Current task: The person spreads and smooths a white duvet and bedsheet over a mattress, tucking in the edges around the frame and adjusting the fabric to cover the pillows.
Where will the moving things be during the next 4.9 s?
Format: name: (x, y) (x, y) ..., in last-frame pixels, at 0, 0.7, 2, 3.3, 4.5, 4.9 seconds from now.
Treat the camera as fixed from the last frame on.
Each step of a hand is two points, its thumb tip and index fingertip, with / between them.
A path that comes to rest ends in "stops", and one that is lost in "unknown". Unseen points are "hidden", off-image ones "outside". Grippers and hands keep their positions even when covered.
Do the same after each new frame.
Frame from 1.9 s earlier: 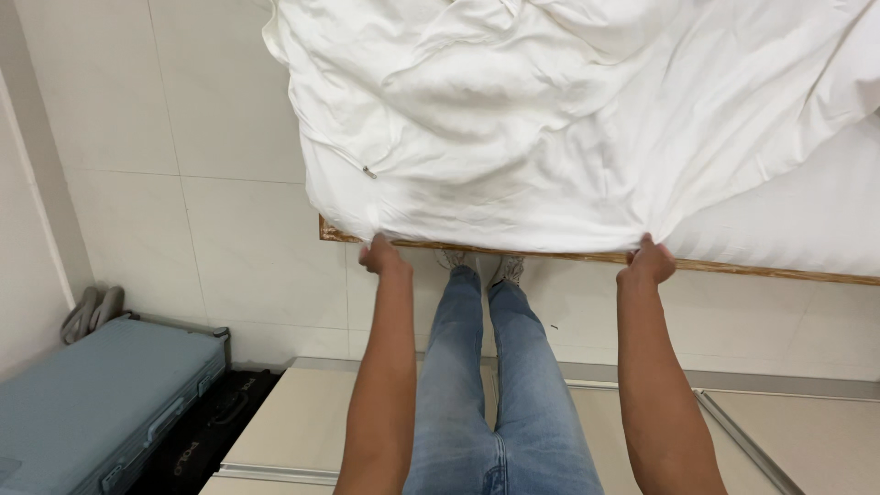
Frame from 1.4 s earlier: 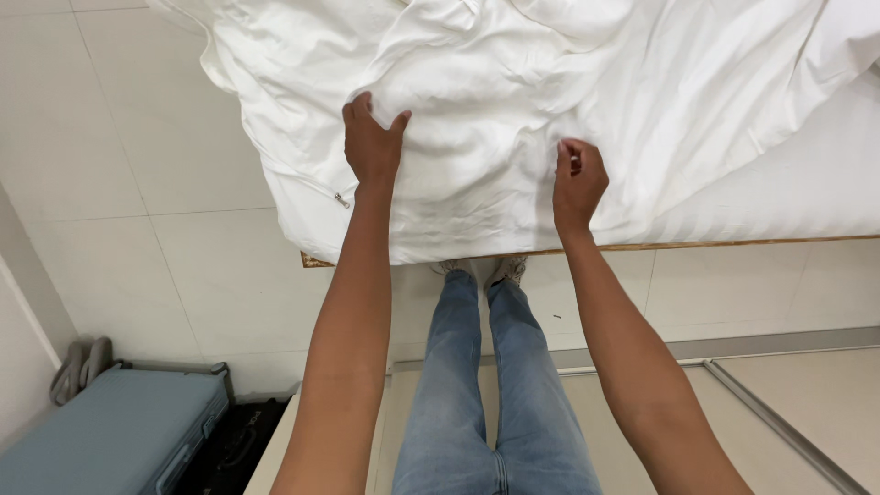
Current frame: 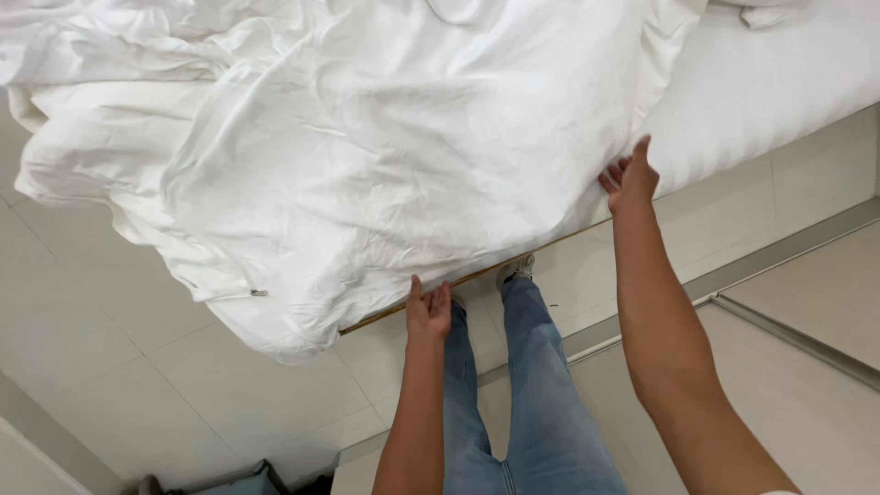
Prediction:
white duvet: (371, 131) (439, 122) (440, 131) (388, 147) (525, 41) (534, 50)
left hand: (413, 275)/(422, 286) (390, 303)/(395, 302) (441, 33)/(432, 7) (344, 199)/(282, 188) (617, 232)/(627, 219) (626, 227)/(604, 187)
right hand: (646, 138)/(631, 154) (662, 164)/(659, 154) (634, 186)/(654, 190) (500, 156)/(505, 119) (839, 119)/(856, 127) (806, 35)/(799, 57)

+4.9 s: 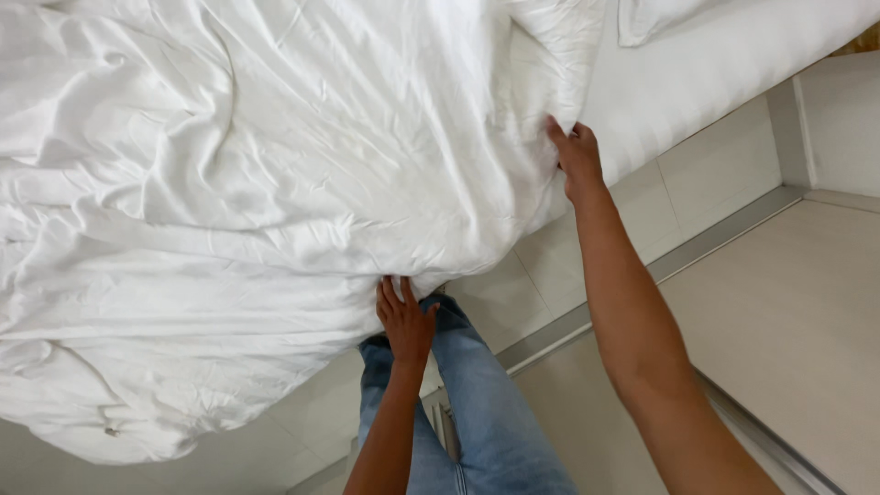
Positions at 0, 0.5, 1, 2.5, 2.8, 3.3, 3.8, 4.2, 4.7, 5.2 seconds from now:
white duvet: (275, 172) (292, 201) (309, 201) (270, 63) stops
left hand: (436, 305)/(401, 273) (363, 305)/(384, 279) (403, 356)/(411, 339) outside outside outside outside outside outside outside
right hand: (544, 115)/(565, 123) (588, 123)/(591, 120) (614, 185)/(636, 169) (348, 460)/(355, 443) (284, 472)/(292, 455) outside outside outside outside outside

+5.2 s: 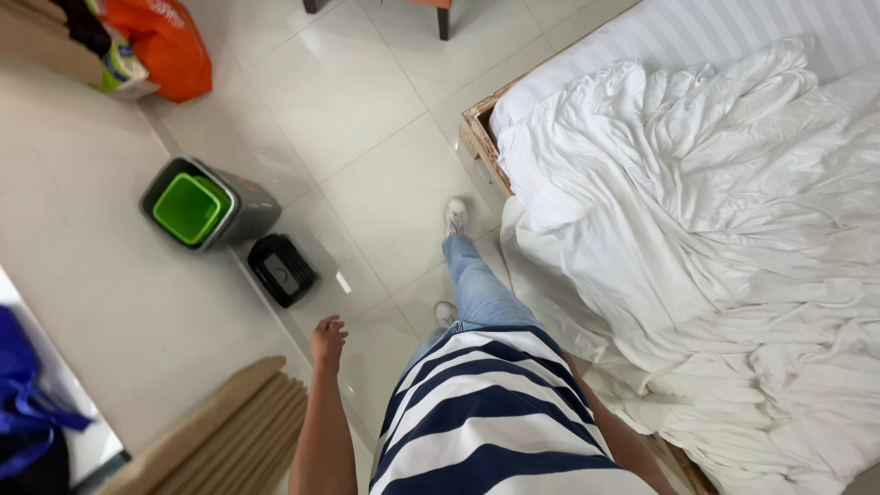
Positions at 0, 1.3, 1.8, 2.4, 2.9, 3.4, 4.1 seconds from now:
white duvet: (715, 254) (715, 254) (715, 254) (715, 254) (801, 189) (820, 134) (805, 10)
left hand: (335, 321)/(337, 317) outside outside outside (777, 65)/(812, 69) outside outside
right hand: (543, 334)/(543, 332) (464, 130)/(459, 133) (598, 45)/(590, 55) (636, 37)/(631, 41) (725, 24)/(716, 30) (746, 26)/(714, 35) outside

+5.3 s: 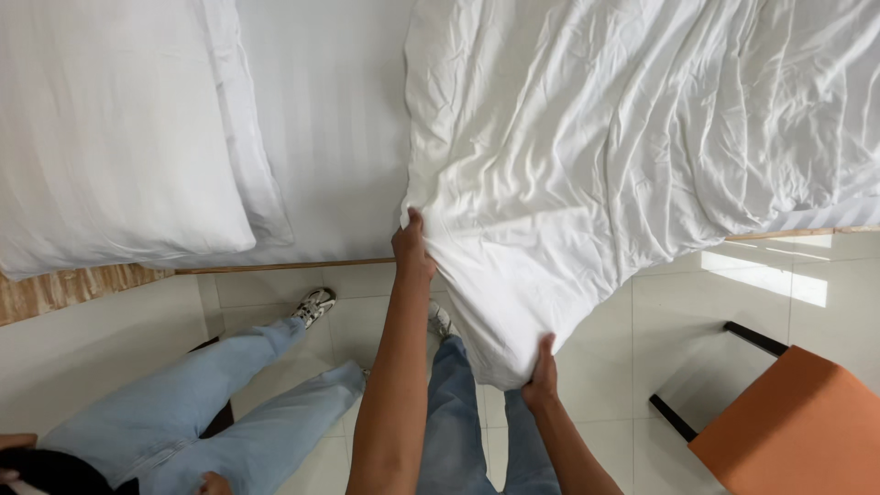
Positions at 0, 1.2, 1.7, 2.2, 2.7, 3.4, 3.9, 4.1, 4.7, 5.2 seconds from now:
white duvet: (619, 124) (529, 156) (512, 174) (579, 189) (588, 147) (584, 113) (602, 103) (598, 100) (583, 88) (586, 107)
left hand: (411, 207)/(417, 218) (365, 286)/(364, 325) (351, 322)/(353, 332) (398, 315)/(403, 330) (456, 296)/(435, 292) (372, 124)/(349, 133) (437, 189)/(441, 184) (410, 92)/(417, 105) (395, 102)/(387, 108) (368, 99)/(359, 96)
right hand: (552, 334)/(535, 333) (405, 281)/(399, 291) (644, 236)/(624, 248) (677, 304)/(691, 309) (738, 341)/(742, 325) (441, 177)/(441, 162) (472, 157)/(485, 143) (460, 178)/(467, 175) (434, 227)/(432, 202) (495, 184)/(493, 183)

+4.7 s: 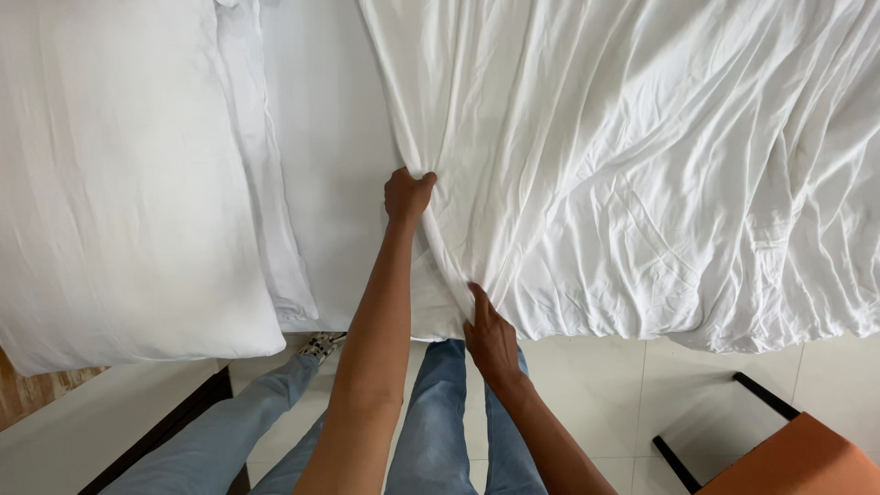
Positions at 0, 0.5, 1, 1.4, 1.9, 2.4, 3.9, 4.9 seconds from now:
white duvet: (633, 158) (634, 172) (624, 167) (621, 156) (637, 139) (632, 135) (640, 156) (646, 153)
left hand: (434, 176)/(423, 177) (404, 167)/(393, 162) (486, 210)/(484, 213) (502, 211)/(498, 199) (509, 199)/(506, 201) (503, 210)/(493, 202) (563, 237)/(559, 243) (467, 142)/(446, 148)
right hand: (472, 321)/(472, 295) (538, 276)/(535, 274) (589, 187)/(591, 193) (691, 229)/(680, 245) (534, 188)/(529, 184) (514, 183)/(520, 182) (571, 189)/(569, 193) (576, 194)/(579, 187)

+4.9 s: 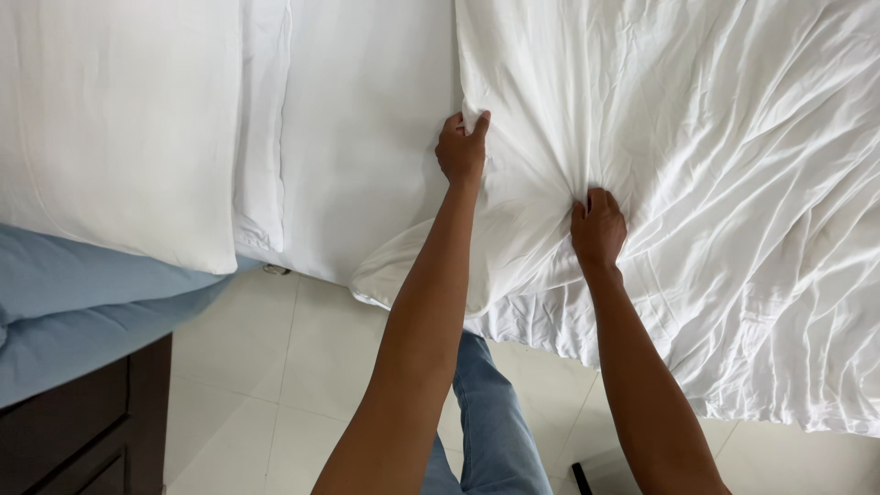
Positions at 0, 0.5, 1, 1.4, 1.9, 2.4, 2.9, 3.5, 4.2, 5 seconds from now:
white duvet: (667, 186) (682, 151) (604, 150) (583, 150) (617, 163) (620, 166) (595, 163) (583, 157) (547, 164) (556, 176)
left hand: (489, 115)/(466, 116) (472, 126)/(466, 118) outside outside (431, 108)/(413, 57) (464, 148)/(453, 106) (452, 164)/(437, 119) (416, 141)/(409, 119) (349, 19)/(340, 23) (357, 164)/(342, 140)
right hand: (582, 206)/(587, 201) (452, 224)/(475, 189) (367, 210)/(373, 186) (322, 189)/(321, 156) (584, 189)/(615, 189) (689, 235)/(692, 235) (652, 131)/(709, 129) (716, 157)/(728, 131) (353, 216)/(348, 201) (505, 230)/(534, 201)

